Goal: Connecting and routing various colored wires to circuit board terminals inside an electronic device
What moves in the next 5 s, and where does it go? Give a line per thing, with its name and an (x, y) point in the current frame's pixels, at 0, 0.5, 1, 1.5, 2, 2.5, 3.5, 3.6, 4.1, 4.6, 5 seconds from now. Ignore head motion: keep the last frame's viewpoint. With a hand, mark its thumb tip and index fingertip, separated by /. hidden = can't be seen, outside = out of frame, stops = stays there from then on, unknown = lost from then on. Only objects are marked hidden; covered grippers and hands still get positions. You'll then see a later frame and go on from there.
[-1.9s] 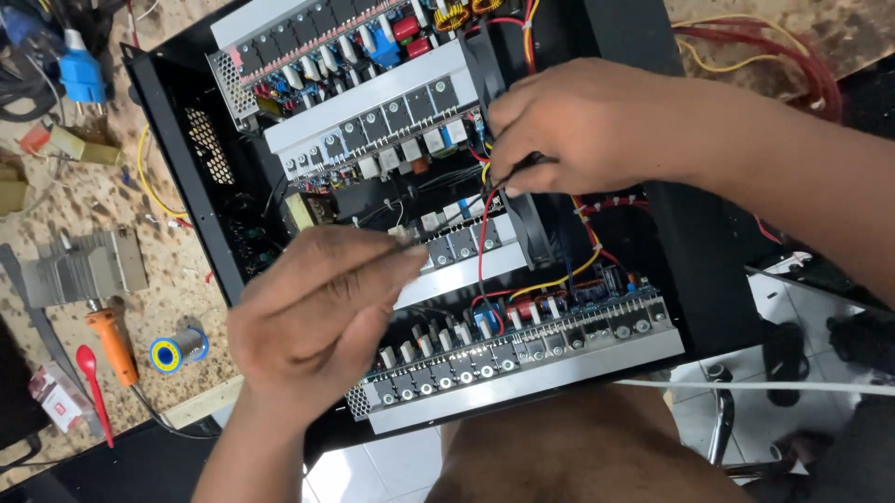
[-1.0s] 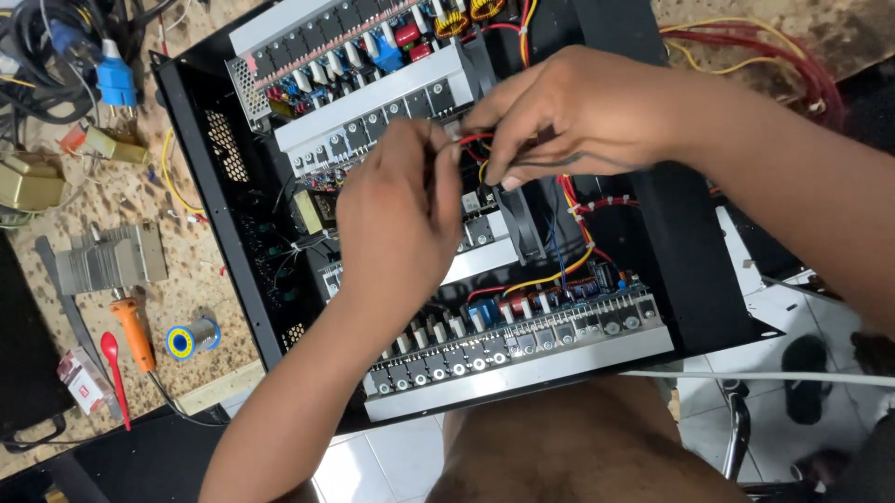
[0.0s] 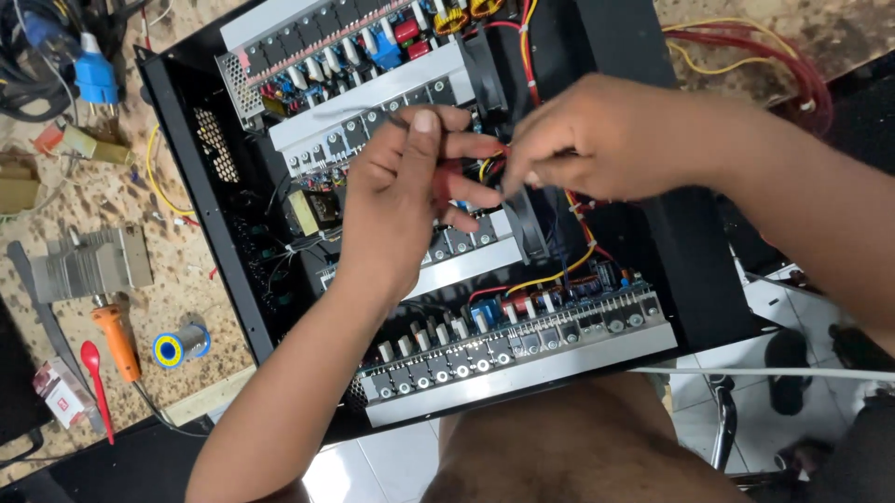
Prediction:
red and black wire pair: (468, 156) (450, 144) (456, 165) (453, 155) (406, 186) (440, 142) (458, 153) (458, 148) (563, 36) (572, 44) (569, 53)
left hand: (431, 122)/(466, 123) (445, 135)/(470, 139) (443, 163)/(449, 81) (446, 147)/(477, 113) (431, 151)/(461, 127) (459, 144)/(461, 108) (422, 120)/(434, 110) (429, 126)/(436, 101) (541, 197)/(538, 168) (568, 227)/(549, 203) (561, 215)/(541, 201)
right hand: (530, 175)/(509, 198) (559, 130)/(528, 132) (527, 141)/(523, 146) (556, 135)/(570, 137) (580, 144)/(546, 133) (558, 183)/(562, 181) (516, 152)/(523, 151) (510, 149)/(513, 146) (562, 38)/(555, 40) (582, 19)/(571, 3) (581, 24)/(567, 14)

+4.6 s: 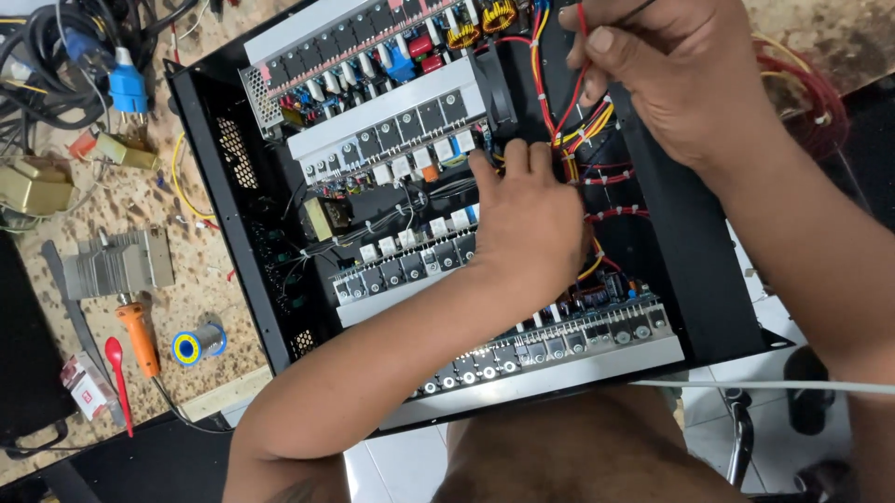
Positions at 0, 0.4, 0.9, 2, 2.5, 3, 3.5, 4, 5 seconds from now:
red and black wire pair: (580, 63) (578, 72) (576, 54) (560, 39) (539, 107) (543, 142) (527, 119) (522, 116) (558, 95)
blue wire: hidden hidden hidden (435, 130) (474, 133) (493, 169) (486, 172) (483, 163) (461, 165)
left hand: (576, 238)/(557, 214) (569, 227)/(550, 212) (575, 276)/(578, 225) (419, 131)/(432, 107) (423, 134)/(444, 114) (455, 187)/(456, 198) (460, 178)/(463, 200) (462, 175)/(473, 183) (429, 176)/(417, 200)
right hand: (589, 39)/(579, 24) (589, 44)/(575, 33) (588, 47)/(564, 21) (566, 58)/(563, 101) (505, 146)/(494, 126) (557, 144)/(549, 122) (560, 140)/(564, 134) (526, 138)/(551, 142) (524, 130)/(540, 120)

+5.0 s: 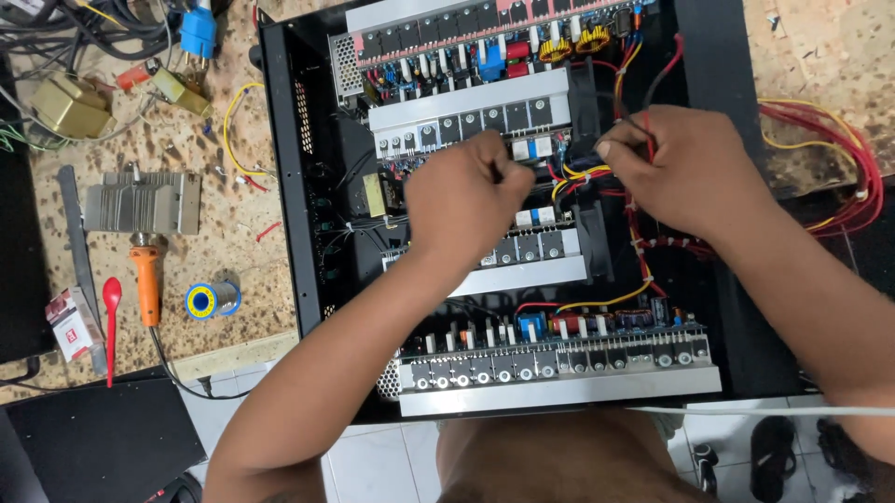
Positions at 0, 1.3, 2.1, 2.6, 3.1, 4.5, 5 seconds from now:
red and black wire pair: (643, 123) (515, 155) (450, 190) (463, 192) (501, 185) (478, 187) (471, 188)
blue wire: (545, 168) hidden hidden hidden (519, 183) stops
left hand: (511, 172)/(497, 193) (450, 195)/(459, 167) (402, 190)/(428, 130) (454, 201)/(456, 174) (458, 188)/(457, 192) (452, 191)/(450, 197) (447, 197)/(449, 197)
right hand: (606, 148)/(617, 144) (544, 172)/(524, 160) (485, 198)/(494, 200) (488, 190)/(487, 195) (588, 113)/(591, 112) (642, 224)/(656, 213) (580, 174)/(586, 175)

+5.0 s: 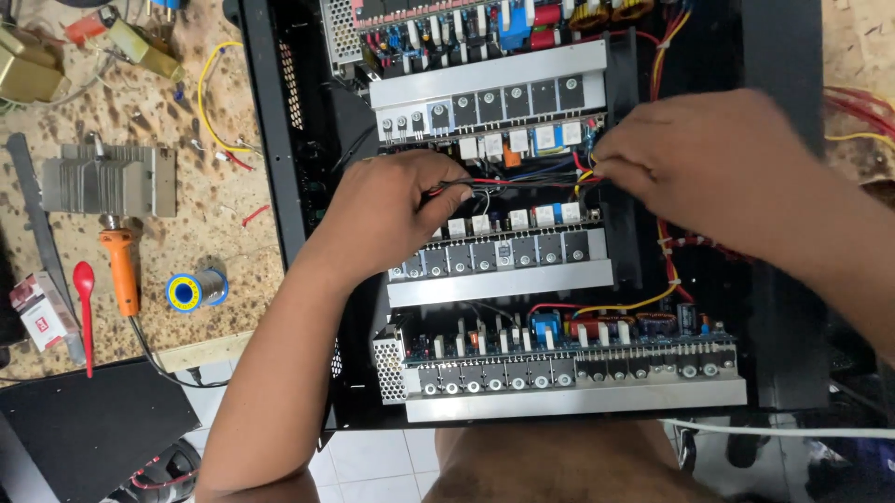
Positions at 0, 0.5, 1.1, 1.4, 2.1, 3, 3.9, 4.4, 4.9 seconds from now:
red and black wire pair: (489, 182) (500, 184) (491, 181) (456, 180) (456, 195) (525, 122) (504, 147) (511, 138) (514, 125)
blue wire: (538, 170) (538, 170) (538, 170) (521, 175) (480, 187) (518, 180) (499, 170) (512, 164) (527, 157)
blue wire: hidden hidden hidden (533, 276) (534, 267) (480, 310) stops
left hand: (462, 192)/(463, 190) (462, 190)/(467, 187) (467, 184)/(468, 195) (462, 188)/(466, 198) (426, 217)/(434, 221) (447, 319)/(439, 316) (407, 334)/(402, 312) (525, 161)/(532, 166) (503, 135)/(512, 114)
right hand: (611, 166)/(616, 167) (582, 180)/(565, 141) (647, 345)/(605, 323) (500, 239)/(499, 244) (492, 237)/(492, 225) (554, 172)/(531, 163) (538, 176)/(526, 144) (537, 176)/(542, 144) (550, 130)/(518, 127)

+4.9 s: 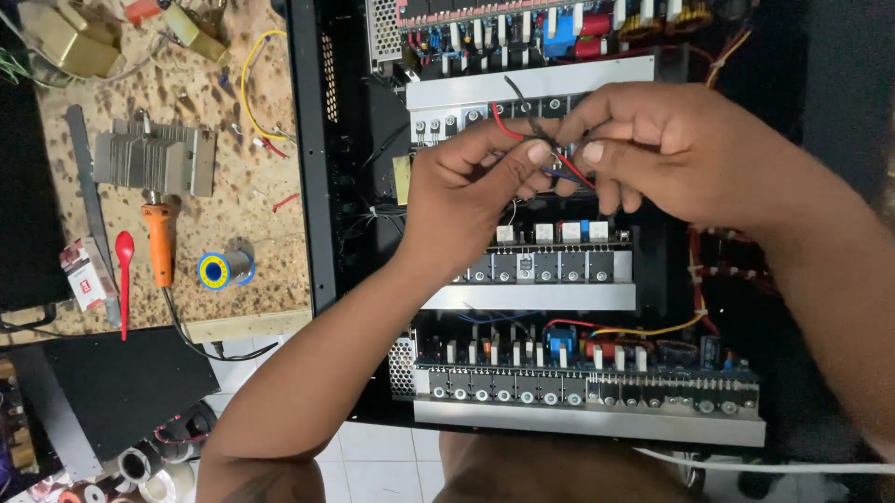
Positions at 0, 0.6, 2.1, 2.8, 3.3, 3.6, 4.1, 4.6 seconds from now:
blue wire: (559, 173) (560, 159) (562, 166) (552, 156) (549, 164) (546, 163) (531, 156) (553, 171)
left hand: (536, 154)/(547, 133) (543, 152)/(543, 126) (548, 151)/(555, 160) (527, 141)/(548, 137) (525, 160)/(532, 159) (532, 158)/(540, 149) (546, 178)/(551, 146) (535, 156)/(547, 133)
right hand: (585, 152)/(552, 145) (578, 169)/(567, 163) (581, 187)/(560, 171) (583, 170)/(562, 159) (570, 174)/(560, 155) (577, 167)/(573, 178) (578, 162)/(576, 182) (576, 163)/(578, 184)

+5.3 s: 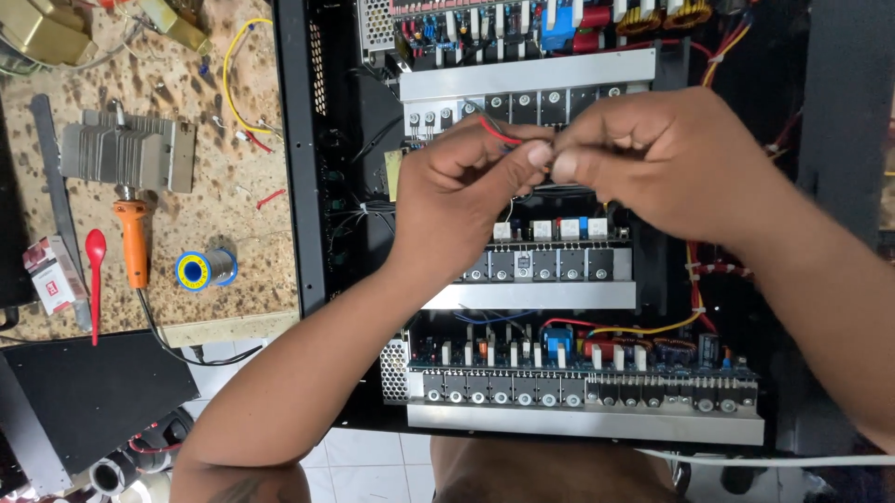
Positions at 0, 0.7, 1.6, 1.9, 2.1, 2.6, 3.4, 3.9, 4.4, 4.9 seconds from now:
red and black wire pair: (524, 141) (514, 188) (519, 169) (524, 178) (524, 184) (529, 171) (544, 154) (581, 111) (708, 236) (637, 190)
blue wire: (544, 180) (535, 196) (553, 192) (559, 191) (564, 195) (569, 173) (574, 150) (542, 155) (562, 179) (592, 184)
left hand: (542, 156)/(546, 147) (505, 183)/(509, 177) (536, 180)/(533, 205) (518, 181)/(476, 232) (515, 191)/(486, 236) (512, 177)/(520, 181) (528, 165)/(531, 161) (537, 163)/(542, 138) (520, 165)/(555, 165) (570, 192)/(582, 177)
right hand: (557, 165)/(553, 164) (632, 165)/(592, 152) (558, 201)/(545, 196) (685, 83)/(667, 71) (656, 130)/(636, 122) (667, 104)/(643, 82) (607, 158)/(592, 128) (613, 141)/(600, 124) (737, 223)/(763, 250) (670, 203)/(644, 213)

